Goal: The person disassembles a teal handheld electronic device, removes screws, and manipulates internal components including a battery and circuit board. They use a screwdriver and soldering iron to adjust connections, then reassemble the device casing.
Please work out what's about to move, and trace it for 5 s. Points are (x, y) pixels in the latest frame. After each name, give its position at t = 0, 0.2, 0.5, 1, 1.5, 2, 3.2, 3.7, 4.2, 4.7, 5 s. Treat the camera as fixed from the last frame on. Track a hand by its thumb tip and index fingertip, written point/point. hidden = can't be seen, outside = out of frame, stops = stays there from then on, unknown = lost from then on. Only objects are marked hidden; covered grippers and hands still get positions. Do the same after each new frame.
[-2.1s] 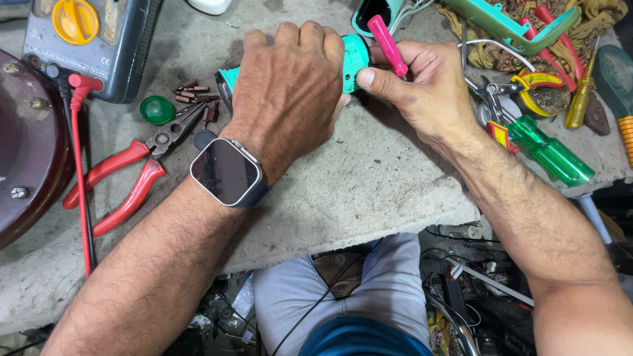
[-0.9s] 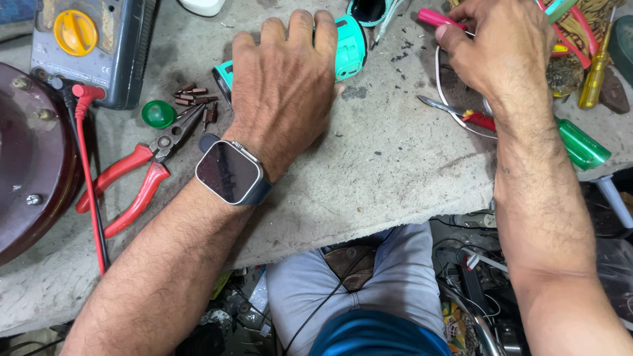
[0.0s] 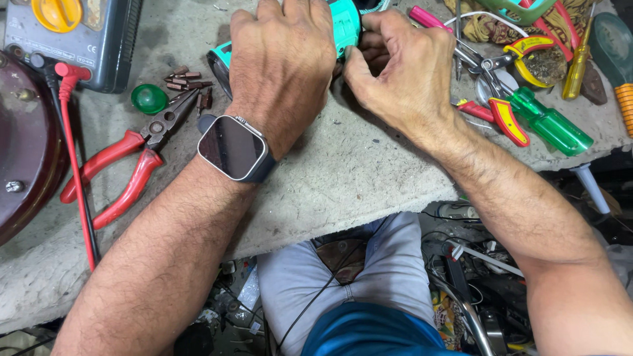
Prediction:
teal cylindrical speaker body: (339, 25) (339, 24) (339, 24) (318, 24) (314, 26) (305, 31) (324, 25) (326, 24) (314, 20) stops
left hand: (311, 47)/outside (328, 63)/(302, 3) (320, 58)/(305, 8) (323, 73)/(286, 17) (323, 71)/(284, 32) (315, 62)/(298, 39) (322, 61)/(293, 25) (324, 56)/(298, 9) (314, 58)/(288, 25) (311, 57)/(287, 26) (317, 58)/(292, 19)
right hand: (358, 46)/(360, 23) (365, 51)/(362, 21) (358, 51)/(361, 20) (336, 61)/(341, 0) (328, 61)/(324, 13) (324, 69)/(323, 16) (359, 58)/(351, 14) (348, 60)/(348, 23) (366, 46)/(374, 43) (406, 49)/(406, 41) (396, 80)/(397, 69)

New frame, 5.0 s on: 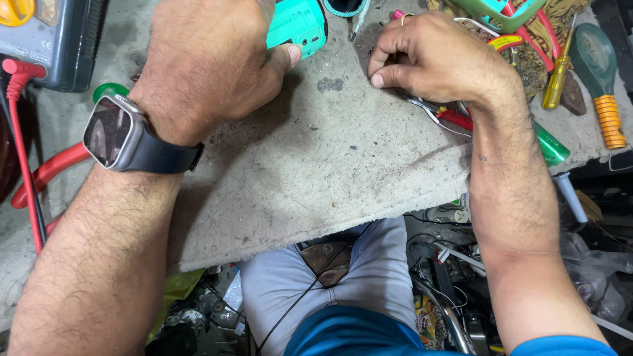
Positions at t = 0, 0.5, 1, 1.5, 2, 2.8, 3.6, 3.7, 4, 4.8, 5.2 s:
teal cylindrical speaker body: (290, 22) (293, 21) (286, 25) (290, 34) (295, 35) (296, 38) (287, 43) (279, 55) (253, 40) (282, 62) (255, 57)
teal cover panel with buttons: hidden hidden hidden hidden hidden hidden (302, 69) (300, 80) (293, 51) (283, 49) (247, 38)
left hand: (293, 57)/(265, 16) (288, 56)/(261, 28) (292, 59)/(268, 25) (292, 70)/(262, 34) (293, 66)/(261, 30) (290, 84)/(262, 37) (290, 93)/(277, 42) (290, 98)/(283, 38) (281, 74)/(249, 38) (253, 89)/(239, 53) (209, 112)/(183, 18)
right hand: (378, 82)/(379, 70) (376, 43)/(387, 32) (380, 20)/(378, 16) (345, 48)/(345, 33) (329, 70)/(325, 28) (326, 76)/(319, 29) (321, 104)/outside (317, 104)/outside (307, 91)/(301, 8) (308, 99)/(296, 15) (308, 85)/(292, 9)

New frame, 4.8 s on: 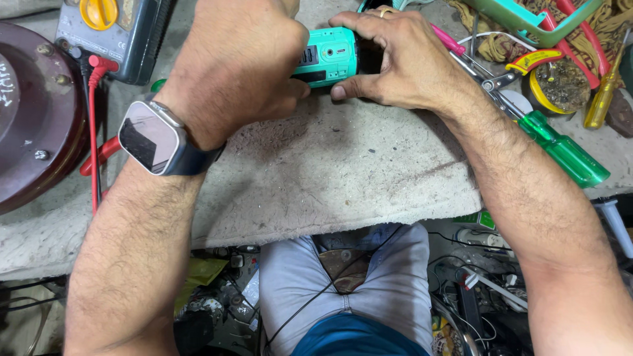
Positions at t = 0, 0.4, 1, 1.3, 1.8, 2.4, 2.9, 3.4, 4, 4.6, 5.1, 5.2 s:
teal cylindrical speaker body: (316, 64) (293, 59) (292, 52) (273, 44) (277, 44) (281, 50) (302, 63) (303, 66) (304, 67) (312, 64) (303, 68) (305, 68)
teal cover panel with buttons: (318, 52) (287, 42) (293, 36) (293, 36) (296, 38) (293, 39) (306, 47) stops
left hand: (288, 88)/(279, 54) (248, 106)/(234, 23) (258, 96)/(241, 30) (266, 94)/(255, 20) (267, 94)/(257, 27) (265, 96)/(259, 32) (259, 99)/(244, 35) (255, 101)/(245, 37) (310, 99)/(295, 19) (311, 101)/(298, 40) (295, 98)/(282, 39) (303, 99)/(290, 35)
right hand: (339, 101)/(333, 23) (340, 87)/(330, 17) (298, 81)/(296, 1) (273, 89)/(257, 6) (280, 79)/(273, 22) (288, 76)/(279, 28) (343, 95)/(309, 2) (353, 80)/(335, 28) (349, 79)/(350, 5) (353, 92)/(336, 15) (343, 92)/(338, 18) (342, 93)/(339, 24)

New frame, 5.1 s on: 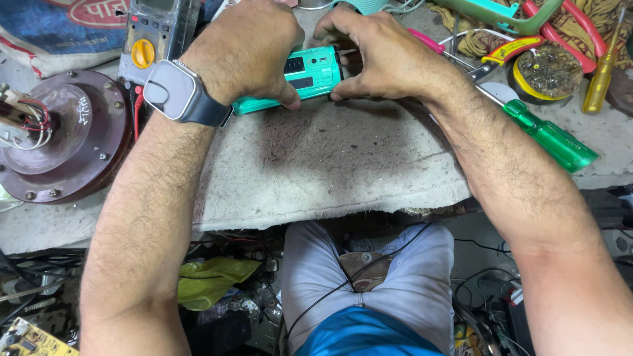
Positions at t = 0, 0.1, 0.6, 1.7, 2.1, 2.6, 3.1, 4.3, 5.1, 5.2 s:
teal cylindrical speaker body: (295, 81) (295, 81) (304, 82) (316, 80) (314, 72) (310, 80) (320, 79) (317, 79) (302, 68) (309, 71)
teal cover panel with buttons: (297, 64) (296, 65) (300, 68) (309, 68) (303, 72) (302, 75) (309, 75) (308, 72) (289, 90) (290, 100)
pink-handled screwdriver: (427, 42) (427, 42) (427, 42) (427, 42) (427, 42) (427, 42) (452, 5) (385, 20) (430, 14) (455, 18)
left hand: (291, 108)/(276, 60) (297, 108)/(282, 56) (306, 105)/(295, 59) (315, 102)/(295, 67) (312, 102)/(293, 68) (311, 106)/(296, 64) (313, 106)/(296, 61) (318, 106)/(297, 62) (307, 122)/(300, 69) (306, 129)/(300, 73)
right hand: (331, 99)/(319, 36) (329, 99)/(318, 41) (319, 52)/(320, 44) (339, 57)/(332, 28) (382, 53)/(383, 41) (455, 44)/(457, 29) outside (358, 38)/(373, 25) (411, 33)/(427, 32) (438, 33)/(464, 29)

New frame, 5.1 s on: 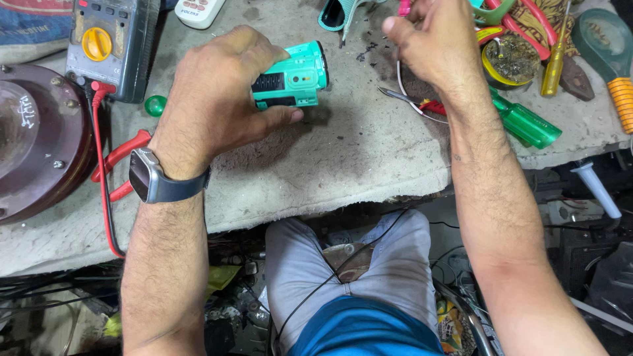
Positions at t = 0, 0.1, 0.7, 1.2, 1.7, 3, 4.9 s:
teal cylindrical speaker body: (287, 61) (295, 65) (286, 68) (269, 73) (273, 87) (289, 84) hidden
teal cover panel with buttons: (275, 84) (278, 95) (301, 106) (280, 119) (278, 130) (288, 151) (288, 151)
pink-handled screwdriver: (405, 8) (426, 12) (390, 24) stops
thin black cable with plug: (334, 272) (334, 272) (334, 272) (334, 272) (334, 272) (334, 272) (353, 263)
left hand: (293, 117)/(285, 62) (292, 124)/(286, 67) (301, 137)/(292, 87) (281, 89)/(258, 55) (268, 82)/(256, 54) (283, 98)/(261, 74) unknown
right hand: (387, 26)/(401, 25) (410, 26)/(434, 23) (327, 111)/(337, 110) (330, 130)/(327, 111) (335, 133)/(331, 118) (339, 117)/(351, 75) (322, 316)/(315, 303)

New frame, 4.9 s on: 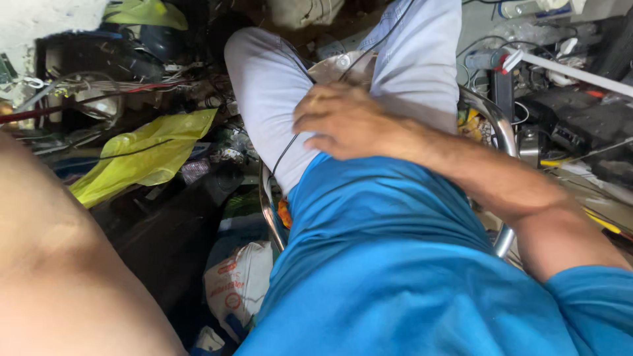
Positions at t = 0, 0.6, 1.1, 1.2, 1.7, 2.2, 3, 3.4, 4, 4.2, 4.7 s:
thin black cable with plug: (346, 73) (377, 62) (391, 67) (391, 64) outside stops
right hand: (312, 149)/(302, 135) (348, 160)/(343, 157) (398, 149)/(381, 141) (407, 148)/(387, 133) outside/(525, 71) unknown

